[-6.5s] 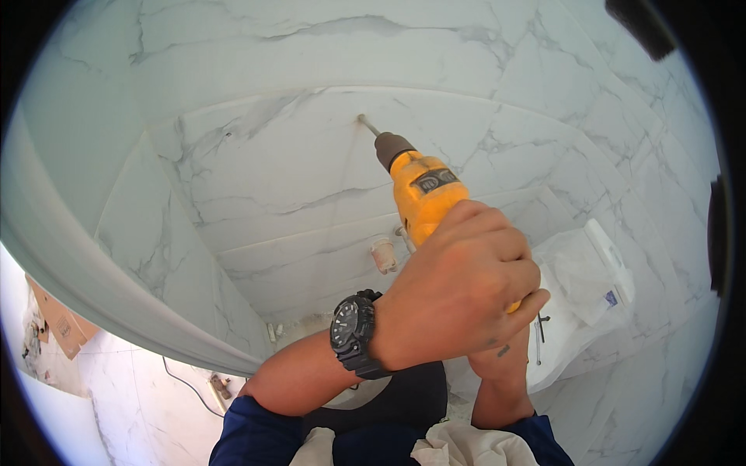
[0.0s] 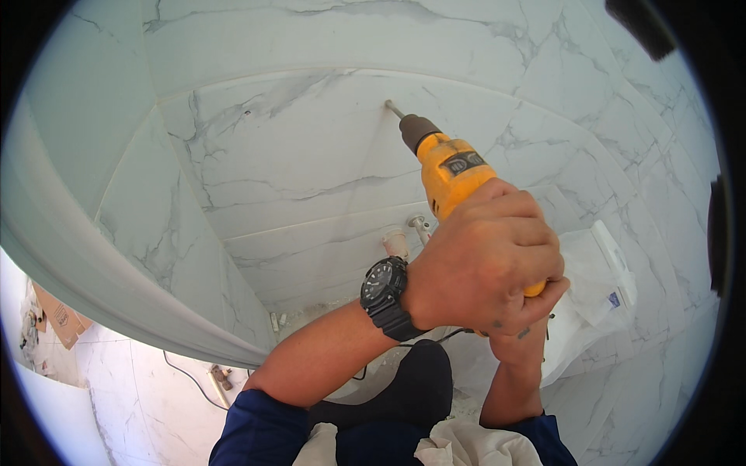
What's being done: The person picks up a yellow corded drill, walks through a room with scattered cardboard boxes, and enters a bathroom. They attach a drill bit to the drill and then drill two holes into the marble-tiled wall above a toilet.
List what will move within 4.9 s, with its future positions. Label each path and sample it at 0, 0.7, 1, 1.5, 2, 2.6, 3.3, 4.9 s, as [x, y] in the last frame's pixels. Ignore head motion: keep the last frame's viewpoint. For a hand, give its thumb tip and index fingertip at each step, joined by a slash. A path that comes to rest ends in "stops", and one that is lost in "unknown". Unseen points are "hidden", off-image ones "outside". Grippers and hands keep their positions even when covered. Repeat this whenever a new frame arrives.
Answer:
yellow corded drill: [455, 172] [456, 171] [457, 170] [454, 169] [455, 168] [447, 163] [455, 188] [350, 367]
left hand: [553, 280]/[545, 279] [551, 278]/[545, 279] [549, 280]/[545, 280] [548, 280]/[546, 278] [547, 279]/[544, 278] [540, 269]/[535, 267] [557, 287]/[539, 288] [374, 388]/[356, 368]

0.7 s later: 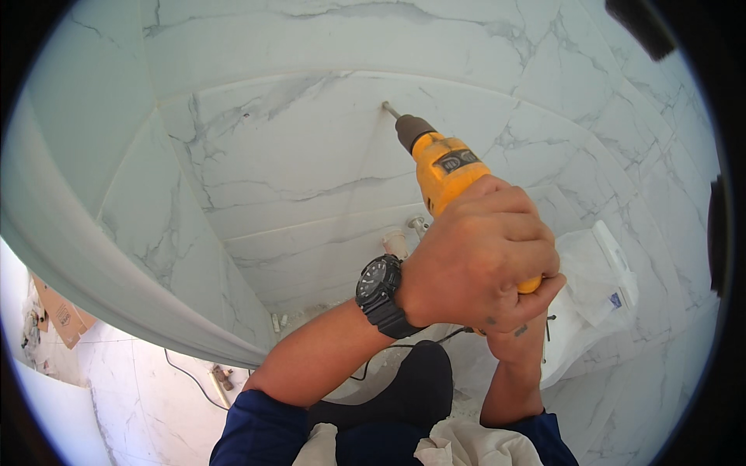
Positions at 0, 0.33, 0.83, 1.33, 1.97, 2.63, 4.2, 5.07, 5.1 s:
yellow corded drill: [450, 170] [450, 170] [449, 169] [450, 168] [441, 163] [450, 188] [349, 367] [349, 378] [348, 377]
brass anchor bolt: hidden hidden hidden hidden hidden hidden [535, 314] [361, 273] [360, 275]
left hand: [546, 276]/[540, 277] [544, 278]/[539, 278] [543, 278]/[540, 276] [542, 277]/[538, 276] [535, 267]/[530, 265] [552, 285]/[534, 286] [373, 388]/[356, 369] [372, 398]/[355, 380] [372, 397]/[355, 380]

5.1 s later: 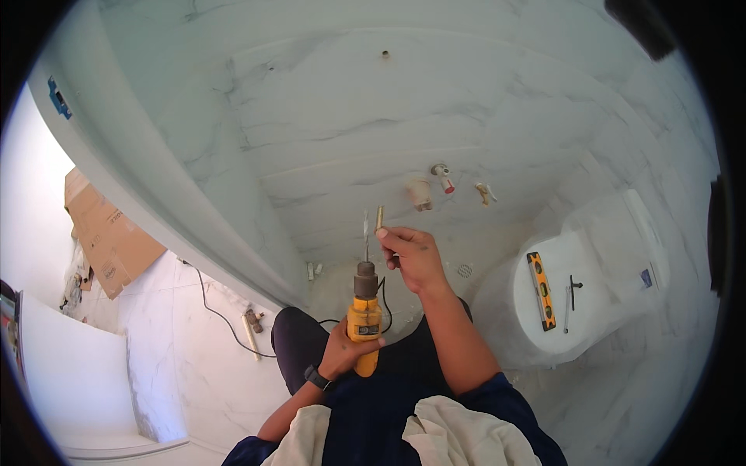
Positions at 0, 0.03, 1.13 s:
right hand: [383, 233]/[380, 239] [378, 232]/[375, 239] [368, 235]/[365, 234]

